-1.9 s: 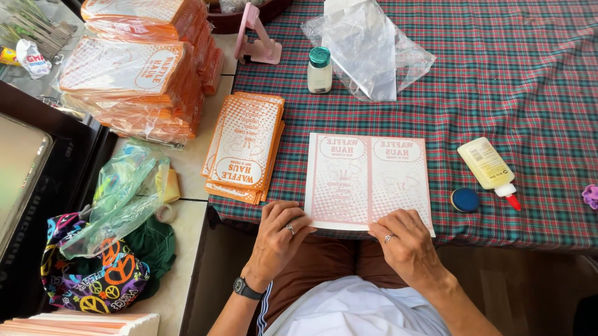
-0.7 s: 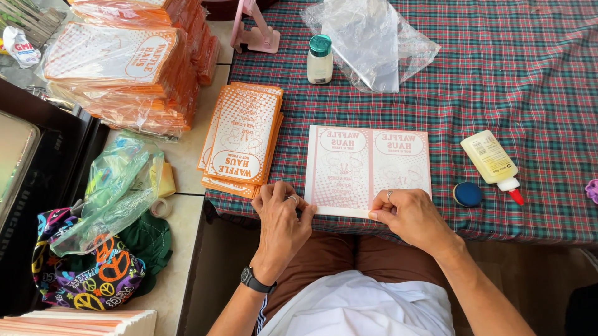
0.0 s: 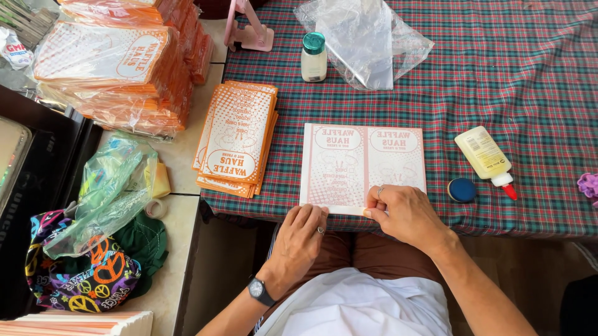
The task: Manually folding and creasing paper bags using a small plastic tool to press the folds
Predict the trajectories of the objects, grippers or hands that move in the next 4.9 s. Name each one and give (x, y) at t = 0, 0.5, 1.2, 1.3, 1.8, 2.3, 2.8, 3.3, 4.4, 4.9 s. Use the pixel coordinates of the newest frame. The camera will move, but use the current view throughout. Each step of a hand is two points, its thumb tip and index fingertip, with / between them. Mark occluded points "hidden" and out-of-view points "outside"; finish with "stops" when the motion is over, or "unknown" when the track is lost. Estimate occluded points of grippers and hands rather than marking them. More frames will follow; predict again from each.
round blue plastic cap: (462, 190) (462, 190) (462, 190) (462, 190) (462, 190) (457, 194) (433, 221) (390, 223) hidden hidden
left hand: (323, 220)/(324, 216) (323, 239)/(352, 212) (330, 232)/(374, 214) (329, 230)/(378, 216) (332, 232)/(375, 213) (333, 231)/(376, 213) (335, 233)/(373, 211) (330, 240)/(342, 213) (364, 230)/(354, 216) (300, 211)/(294, 203)
right hand: (367, 213)/(373, 211) (388, 217)/(392, 213) (408, 221)/(410, 215) (408, 220)/(409, 214) (410, 219)/(414, 210) (441, 200)/(451, 195) (420, 229)/(425, 215) (379, 227)/(381, 216) (366, 218)/(357, 213) (360, 222)/(356, 213)

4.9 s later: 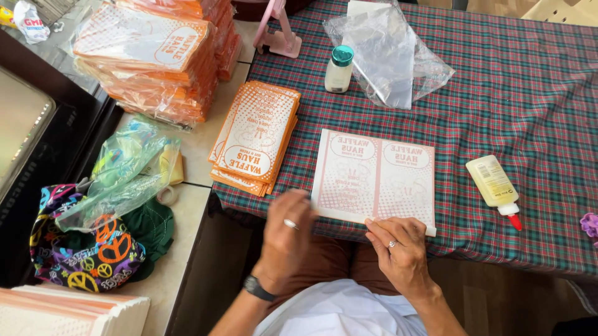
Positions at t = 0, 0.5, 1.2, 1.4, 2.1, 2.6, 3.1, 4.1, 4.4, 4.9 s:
unfolded Waffle Haus printed paper sheet: (376, 182) (378, 188) (379, 187) (389, 180) (367, 172) (367, 180) (366, 180) (366, 176) stops
left hand: (313, 213)/(308, 204) (293, 198)/(307, 192) (342, 212)/(354, 211) (351, 219)/(365, 203) (370, 226)/(362, 230) (365, 237)/(369, 230) (377, 244)/(368, 233) (390, 224)/(378, 221) (389, 223)/(380, 221) (384, 225)/(382, 221)
right hand: (368, 231)/(366, 222) (373, 232)/(374, 230) (423, 206)/(425, 208) (430, 203)/(442, 181) (402, 250)/(417, 230) (403, 242)/(408, 234) (406, 241)/(407, 237) (412, 232)/(415, 236) stops

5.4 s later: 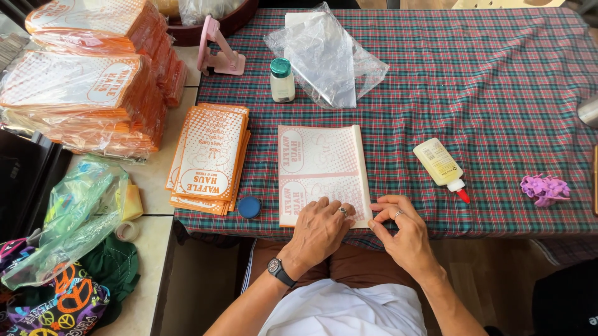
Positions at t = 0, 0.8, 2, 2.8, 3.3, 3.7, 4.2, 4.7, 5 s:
left hand: (350, 222)/(348, 218) (312, 223)/(298, 224) (282, 218)/(281, 222) (283, 219)/(285, 216) (258, 214)/(253, 201) (322, 244)/(330, 226) (327, 236)/(329, 217) (318, 224)/(312, 244) (291, 234)/(286, 218)
right hand: (369, 221)/(376, 225) (355, 246)/(346, 230) (361, 240)/(340, 226) (362, 241)/(337, 227) (363, 243)/(337, 228) (360, 242)/(337, 229) (361, 241)/(337, 228) (371, 242)/(348, 225) (376, 238)/(353, 225)

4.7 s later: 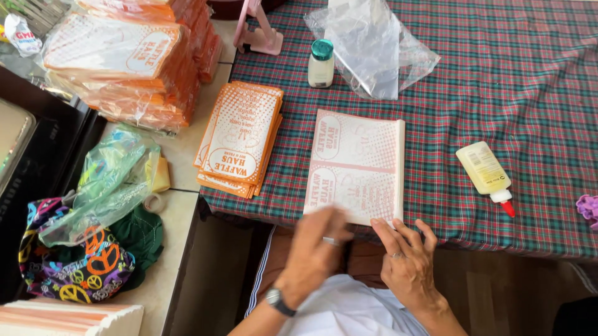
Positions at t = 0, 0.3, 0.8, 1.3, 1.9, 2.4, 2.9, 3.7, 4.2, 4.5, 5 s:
left hand: (345, 220)/(336, 239) (314, 225)/(312, 209) (331, 226)/(331, 208) (289, 205)/(304, 185) (320, 213)/(309, 214) (317, 215)/(308, 217) (311, 215)/(315, 208) (315, 215)/(304, 219) (316, 216)/(304, 218) (313, 216)/(302, 218) (308, 213)/(305, 206)
right hand: (397, 244)/(376, 224) (403, 241)/(381, 224) (404, 242)/(381, 224) (400, 244)/(379, 224) (372, 236)/(365, 218) (337, 222)/(344, 223) (341, 222)/(341, 224) (337, 221)/(340, 219) (337, 221)/(343, 221) (338, 221)/(343, 218) (351, 228)/(333, 218)

